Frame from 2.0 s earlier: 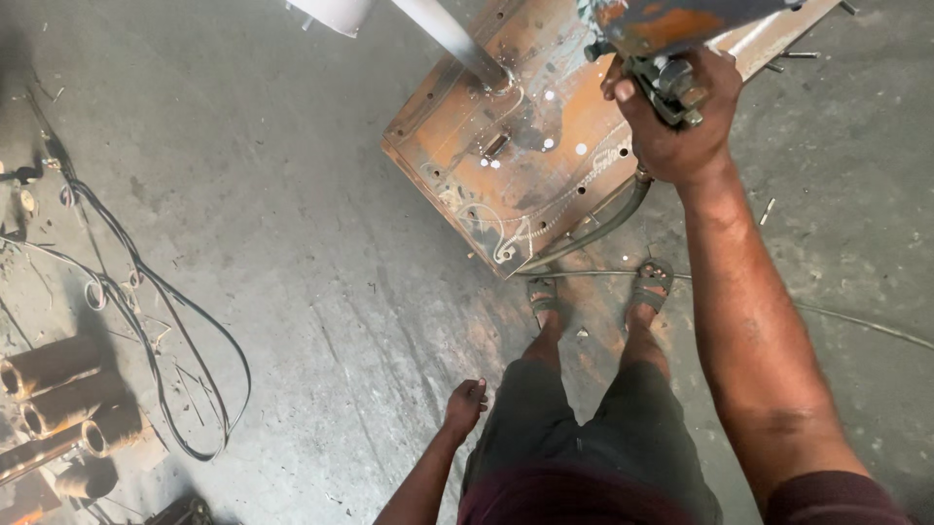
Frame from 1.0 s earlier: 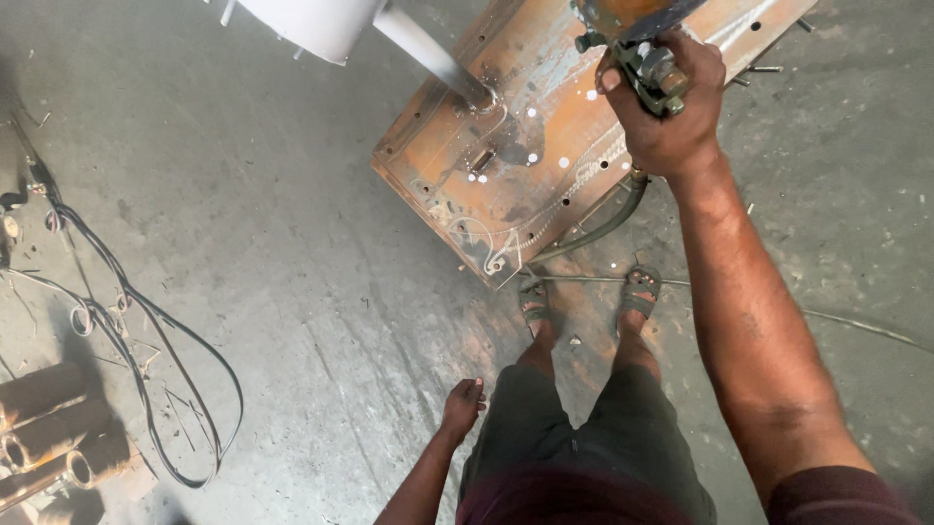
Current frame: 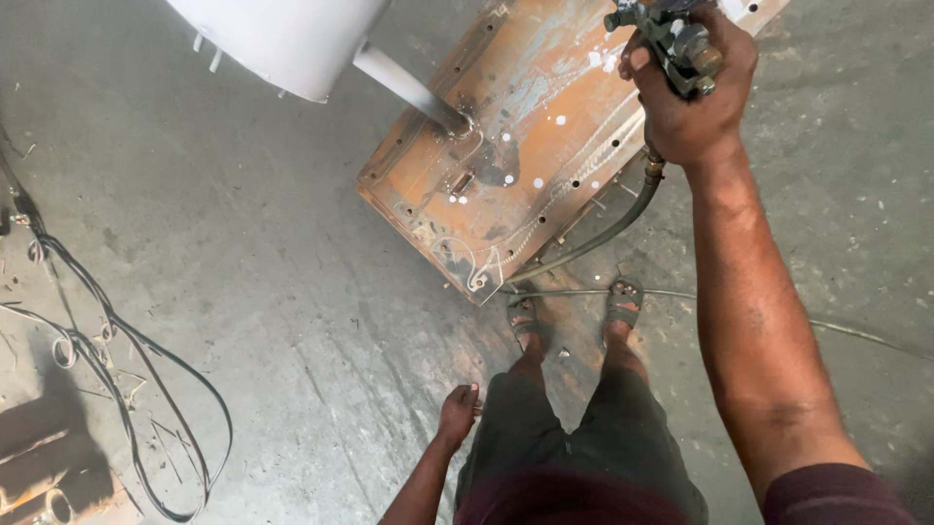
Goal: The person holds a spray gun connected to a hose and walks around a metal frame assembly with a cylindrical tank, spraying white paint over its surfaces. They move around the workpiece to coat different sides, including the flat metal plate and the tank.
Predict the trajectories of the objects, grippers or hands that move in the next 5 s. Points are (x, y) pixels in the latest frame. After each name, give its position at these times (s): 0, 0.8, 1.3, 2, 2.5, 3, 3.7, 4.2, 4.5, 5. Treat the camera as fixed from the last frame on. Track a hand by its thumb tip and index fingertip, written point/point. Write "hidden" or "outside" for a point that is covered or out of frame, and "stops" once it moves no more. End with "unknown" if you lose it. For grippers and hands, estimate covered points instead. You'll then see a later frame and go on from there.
paint spray gun with cup: (671, 29) outside outside outside outside outside outside outside outside outside
long green air hose: (555, 265) (593, 228) (558, 218) (506, 236) (500, 259) (521, 264) (539, 258) (582, 251) (630, 248) (796, 236)
left hand: (479, 379)/(483, 387) (502, 367)/(505, 378) (489, 360)/(494, 372) (452, 369)/(459, 381) (443, 377)/(449, 387) (452, 379)/(460, 390) (460, 372)/(467, 382) (476, 371)/(482, 383) (503, 369)/(510, 379) (606, 326)/(552, 288)
right hand: (641, 52)/(654, 32) outside outside outside (468, 52)/outside (486, 53)/outside (501, 45)/outside (534, 45)/outside (600, 26)/outside outside

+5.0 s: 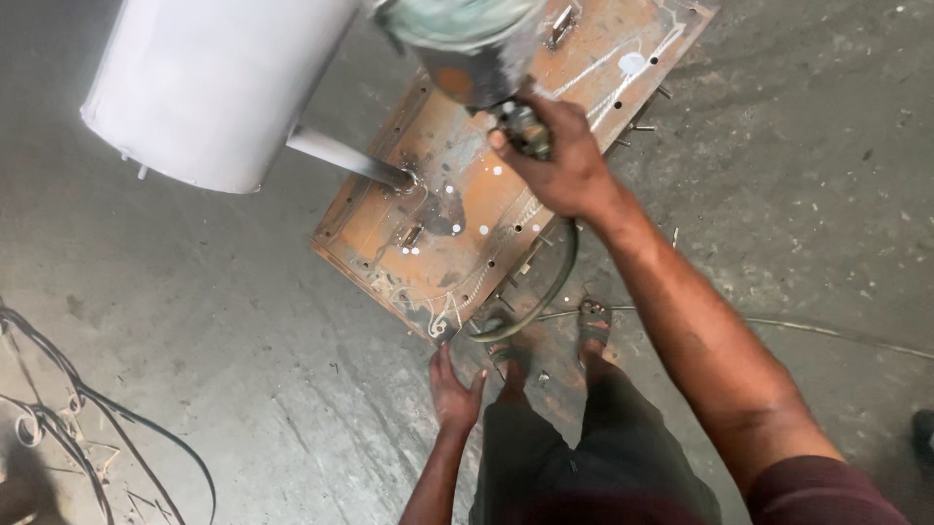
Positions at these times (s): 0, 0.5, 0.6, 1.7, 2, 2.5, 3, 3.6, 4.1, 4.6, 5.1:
paint spray gun with cup: (492, 80) outside outside (881, 235) outside outside hidden hidden hidden outside outside
long green air hose: (518, 325) (626, 262) (628, 261) outside outside outside outside outside outside outside outside
left hand: (484, 370)/(436, 342) (553, 360)/(501, 343) (546, 368)/(499, 349) (555, 498)/(504, 451) outside outside outside/(925, 362) outside outside outside outside
right hand: (489, 137)/(506, 94) outside outside (779, 364)/(799, 303) outside outside unknown

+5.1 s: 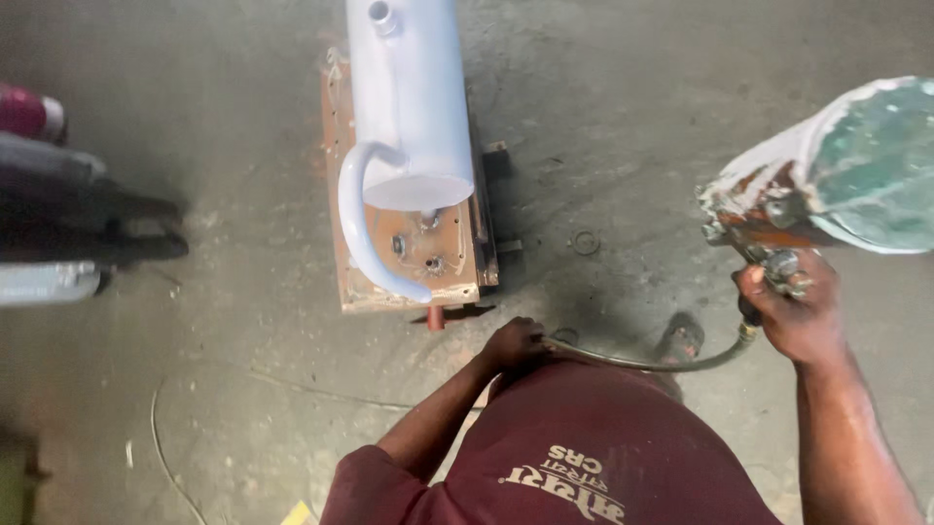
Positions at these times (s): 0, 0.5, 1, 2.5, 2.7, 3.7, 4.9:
paint spray gun with cup: (788, 211) outside outside (441, 15) outside outside outside
long green air hose: (598, 359) (679, 283) (665, 221) (609, 256) (607, 254) (699, 33) outside
left hand: (556, 355)/(547, 344) (658, 307)/(632, 306) (641, 253)/(621, 260) (614, 276)/(624, 284) (612, 276)/(621, 283) (646, 244)/(650, 254) (730, 265)/(731, 274)
right hand: (749, 268)/(752, 266) (838, 17)/(782, 7) outside (491, 77)/outside (493, 61)/outside outside outside

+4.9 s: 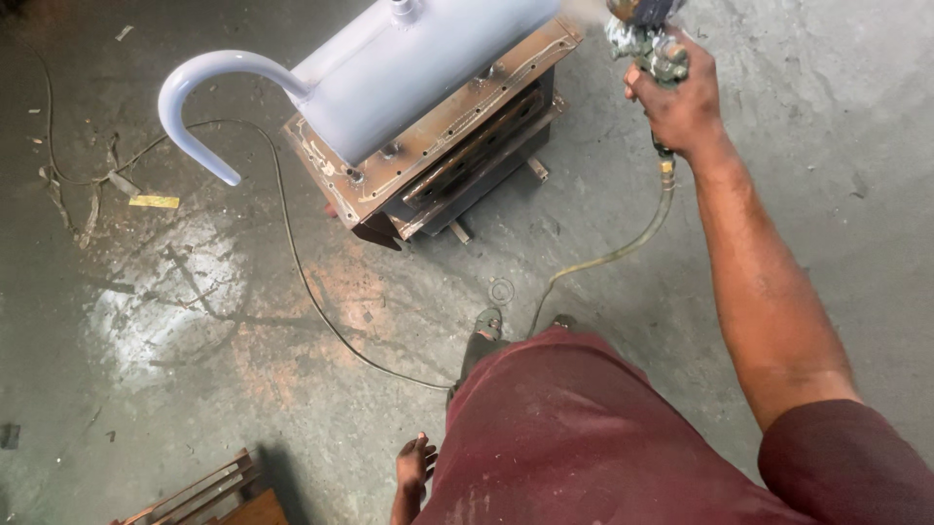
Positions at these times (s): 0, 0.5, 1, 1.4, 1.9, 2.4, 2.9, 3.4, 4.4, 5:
paint spray gun with cup: (647, 32) (664, 23) (623, 56) (614, 85) (608, 102) (596, 112) (586, 124) (565, 144) (553, 132) (567, 138)
long green air hose: (566, 271) (574, 263) (571, 273) (544, 262) (552, 263) (552, 255) (530, 233) (503, 230) (485, 225) (483, 216)
left hand: (425, 422)/(431, 428) (419, 414)/(424, 420) (430, 432)/(437, 440) (427, 427)/(432, 435) (426, 448)/(431, 455) (430, 466)/(432, 470) (450, 507)/(452, 515) (444, 474)/(443, 478) (522, 427)/(492, 429) (545, 431)/(513, 416)
right hand: (630, 69)/(631, 40) (637, 29)/(652, 22) (615, 107)/(618, 91) (591, 136)/(595, 128) (591, 144)/(596, 143) (582, 148)/(587, 142) (568, 145)/(573, 141) (546, 147)/(550, 144) (536, 134)/(541, 127) (552, 137)/(553, 133)

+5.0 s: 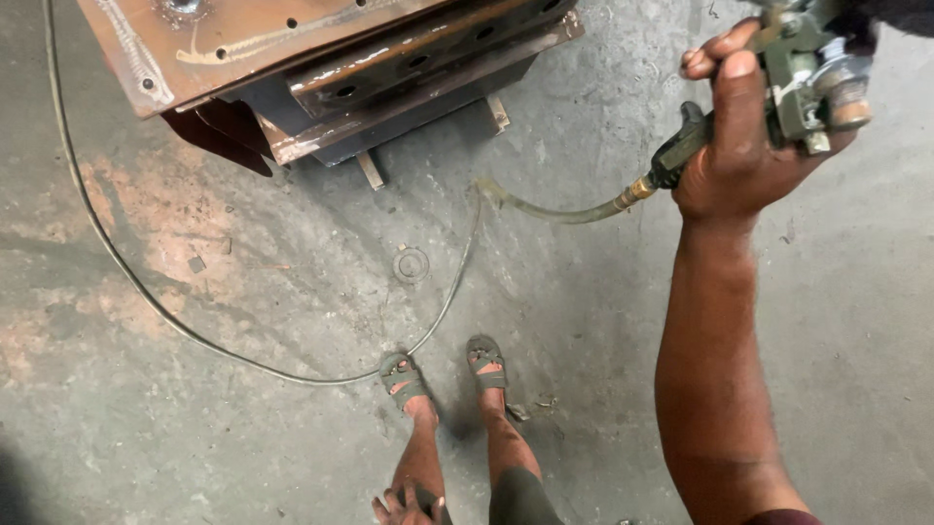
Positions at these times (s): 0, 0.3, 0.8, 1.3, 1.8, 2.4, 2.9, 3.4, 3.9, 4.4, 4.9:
paint spray gun with cup: (795, 70) (789, 79) (753, 89) (749, 94) (698, 65) (701, 50) (428, 55) (418, 52) (441, 50) (461, 47) (529, 81)
long green air hose: (482, 197) (489, 199) (509, 204) (473, 206) (442, 197) (442, 183) (351, 352) (350, 350) (455, 304) (470, 293) (444, 226)
left hand: (446, 494)/(404, 464) (443, 497)/(403, 471) (443, 501)/(406, 478) (445, 502)/(410, 486) (443, 507)/(408, 485) (439, 509)/(405, 489) (427, 491)/(387, 468) (428, 491)/(388, 469) (424, 497)/(387, 477) (423, 500)/(386, 484) (417, 502)/(384, 486)
right hand: (743, 55)/(756, 44) (736, 83)/(748, 64) (702, 93)/(727, 71) (691, 64)/(683, 49) (663, 34)/(668, 28) (678, 25)/(762, 0) (420, 30)/(448, 9) (404, 37)/outside (432, 39)/(465, 8) (451, 36)/(475, 10) (462, 53)/(455, 65)

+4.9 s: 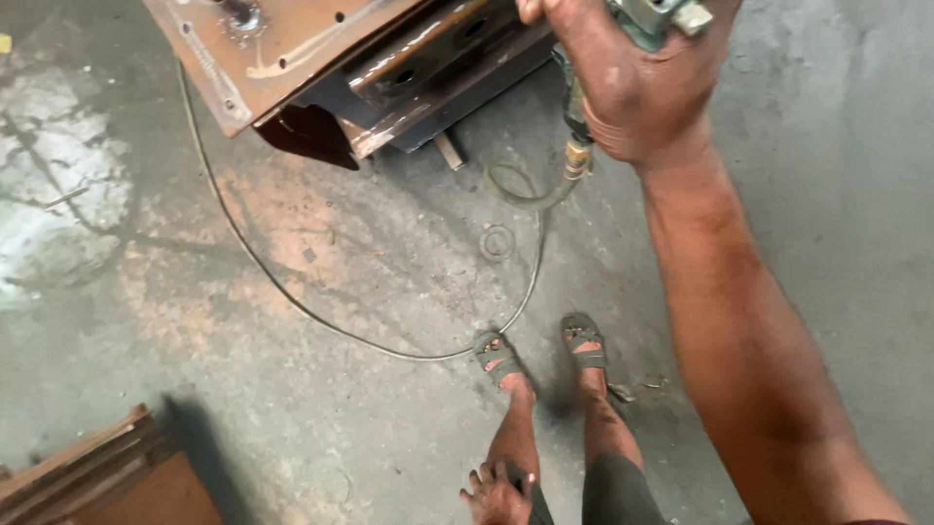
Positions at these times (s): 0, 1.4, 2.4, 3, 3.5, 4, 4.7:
paint spray gun with cup: (642, 20) (642, 23) (597, 64) (587, 70) (599, 23) (614, 37) (485, 75)
long green air hose: (541, 216) (591, 226) (599, 251) (593, 261) (605, 318) (555, 386) (523, 404)
left hand: (530, 480)/(496, 462) (537, 479)/(503, 464) (548, 473)/(509, 459) (549, 472)/(512, 459) (549, 460)/(511, 450) (550, 454)/(511, 445) (549, 450)/(510, 442)
right hand: (552, 3)/(544, 21) outside/(535, 21) (527, 71)/(560, 44) (529, 88)/(555, 59) (508, 73)/(556, 0) (446, 69)/(485, 44) (412, 126)/(403, 41)

